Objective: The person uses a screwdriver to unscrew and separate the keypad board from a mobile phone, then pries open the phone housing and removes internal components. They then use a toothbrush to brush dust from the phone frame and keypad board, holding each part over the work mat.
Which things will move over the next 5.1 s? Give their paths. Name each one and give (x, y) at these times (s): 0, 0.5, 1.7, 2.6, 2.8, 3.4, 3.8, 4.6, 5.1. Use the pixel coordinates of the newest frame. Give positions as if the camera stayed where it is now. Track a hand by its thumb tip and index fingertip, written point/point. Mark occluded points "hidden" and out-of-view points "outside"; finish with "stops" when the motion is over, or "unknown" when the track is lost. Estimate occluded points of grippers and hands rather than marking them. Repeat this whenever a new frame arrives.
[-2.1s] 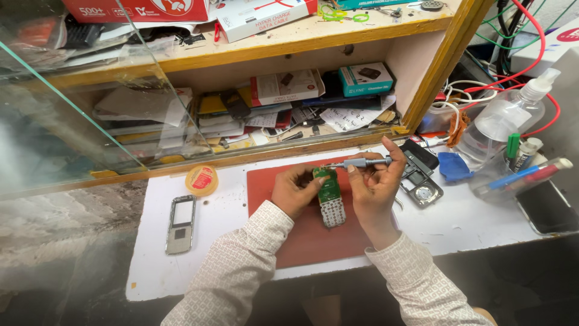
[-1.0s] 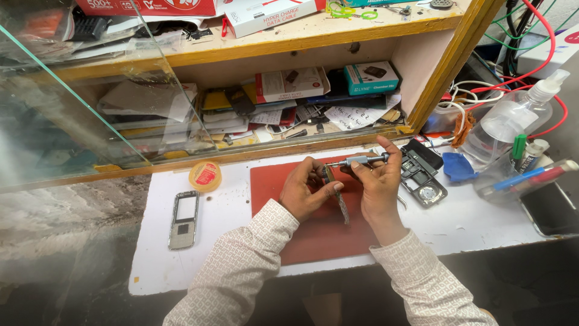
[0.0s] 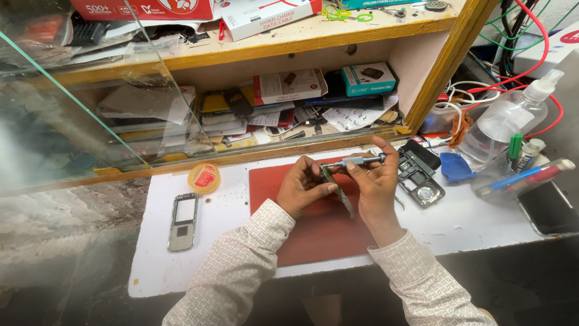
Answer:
green keypad circuit board: (338, 191) (317, 184) (314, 189) (319, 235) (319, 235) (320, 238) (321, 238) stops
silver precision screwdriver: (356, 161) (373, 158) (370, 160) (382, 225) (381, 221) (345, 205) (348, 206) (342, 201) (342, 200)
left hand: (332, 185)/(315, 171) (308, 165)/(302, 158) (306, 161)/(308, 161) (315, 213)/(312, 210) (314, 212)/(310, 213) (315, 213)/(314, 207) (316, 214)/(316, 208) (315, 212)/(316, 210) (315, 215)/(318, 220)
right hand: (351, 162)/(374, 136) (367, 162)/(396, 137) (364, 162)/(390, 135) (376, 229)/(384, 218) (377, 223)/(386, 214) (341, 211)/(352, 197) (344, 212)/(355, 198) (338, 205)/(345, 192) (339, 206)/(343, 194)

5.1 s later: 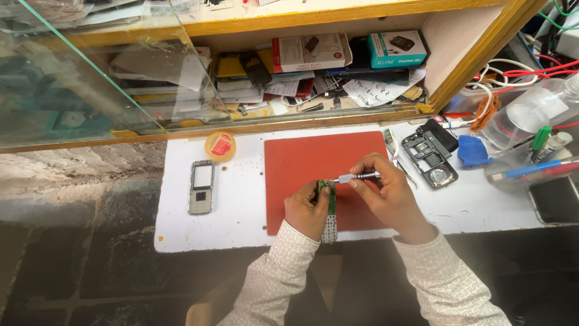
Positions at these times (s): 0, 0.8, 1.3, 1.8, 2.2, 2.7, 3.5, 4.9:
right hand: (350, 183)/(354, 172) (350, 186)/(360, 165) (349, 187)/(350, 176) (350, 176)/(357, 167) (347, 186)/(352, 176) (349, 191)/(361, 168) (348, 183)/(354, 173) (344, 176)/(346, 164)

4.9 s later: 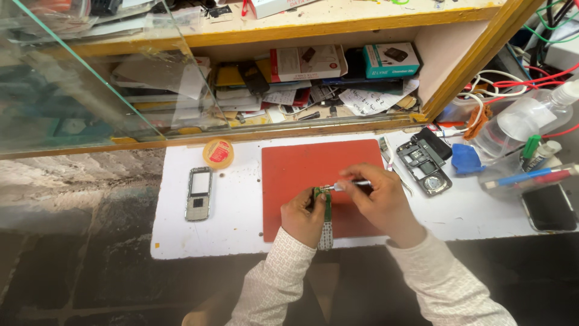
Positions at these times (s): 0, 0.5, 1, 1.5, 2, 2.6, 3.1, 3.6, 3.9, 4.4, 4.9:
green keypad circuit board: (327, 217) (326, 217) (326, 217) (326, 218) (325, 217) (325, 217) (326, 218) (325, 217) (326, 218) (324, 216) (313, 214)
silver precision screwdriver: (344, 186) (343, 186) (346, 184) (342, 186) (343, 184) (344, 181) (342, 181) (338, 181) (340, 183) (341, 185) (372, 196)
left hand: (321, 195)/(322, 199) (322, 194)/(322, 198) (320, 194)/(320, 196) (320, 194)/(320, 195) (320, 194)/(320, 195) (321, 194)/(321, 197) (320, 194)/(321, 198) (319, 194)/(319, 198) (320, 195)/(319, 198) (319, 195)/(319, 198) (304, 190)/(313, 186)
right hand: (342, 183)/(343, 171) (346, 179)/(345, 172) (342, 194)/(343, 171) (336, 203)/(333, 171) (338, 190)/(339, 171) (339, 186)/(341, 167) (335, 190)/(334, 169) (333, 187)/(333, 168) (333, 192)/(332, 170) (333, 183)/(339, 179) (376, 196)/(383, 188)

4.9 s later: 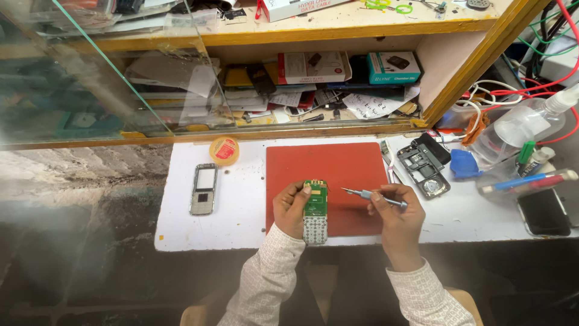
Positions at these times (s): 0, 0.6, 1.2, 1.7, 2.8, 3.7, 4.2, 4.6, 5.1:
green keypad circuit board: (315, 212) (309, 215) (305, 210) (300, 211) (312, 196) (311, 191) (272, 178) stops
silver precision screwdriver: (373, 197) (377, 199) (376, 196) (376, 196) (419, 190) (408, 194) stops
black phone housing frame: (422, 171) (422, 171) (422, 171) (422, 171) (422, 171) (424, 168) (429, 172) (462, 175) (337, 209)
left hand: (307, 189)/(315, 185) (297, 182)/(307, 190) (287, 182)/(301, 178) (285, 183)/(299, 177) (297, 186)/(296, 170) (300, 189)/(292, 167) (263, 169)/(262, 148) (271, 167)/(263, 152) (329, 190)/(336, 179)
right hand: (377, 196)/(383, 189) (383, 200)/(389, 194) (381, 201)/(383, 193) (381, 201)/(383, 195) (417, 195)/(421, 192) (424, 189)/(445, 178) (438, 188)/(455, 177) (458, 191)/(471, 185) (339, 237)/(349, 217)

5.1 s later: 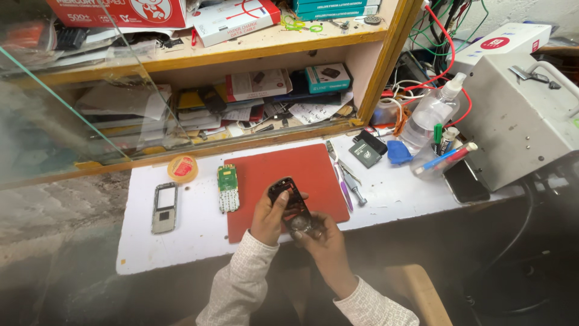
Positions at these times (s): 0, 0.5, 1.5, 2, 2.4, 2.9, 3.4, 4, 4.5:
black phone housing frame: (291, 207) (279, 221) (296, 178) (286, 177) (288, 177) (288, 178) (291, 177) (293, 179) (291, 183)
small thin metal pry blade: hidden hidden hidden hidden hidden hidden (427, 141) (290, 128) (284, 152)
left hand: (284, 192)/(290, 182) (277, 200)/(284, 192) (292, 159)/(290, 143) (285, 162)/(281, 148) (285, 161)/(282, 147) (287, 161)/(284, 148) (289, 162)/(289, 150) (287, 160)/(292, 149) (271, 157)/(293, 158)
right hand: (299, 234)/(307, 215) (355, 201)/(362, 190) (369, 186)/(369, 181) (376, 186)/(377, 181) (505, 110)/(514, 102) (501, 84)/(517, 81) (444, 140)/(456, 143) (296, 133)/(294, 129) (291, 155)/(288, 148)

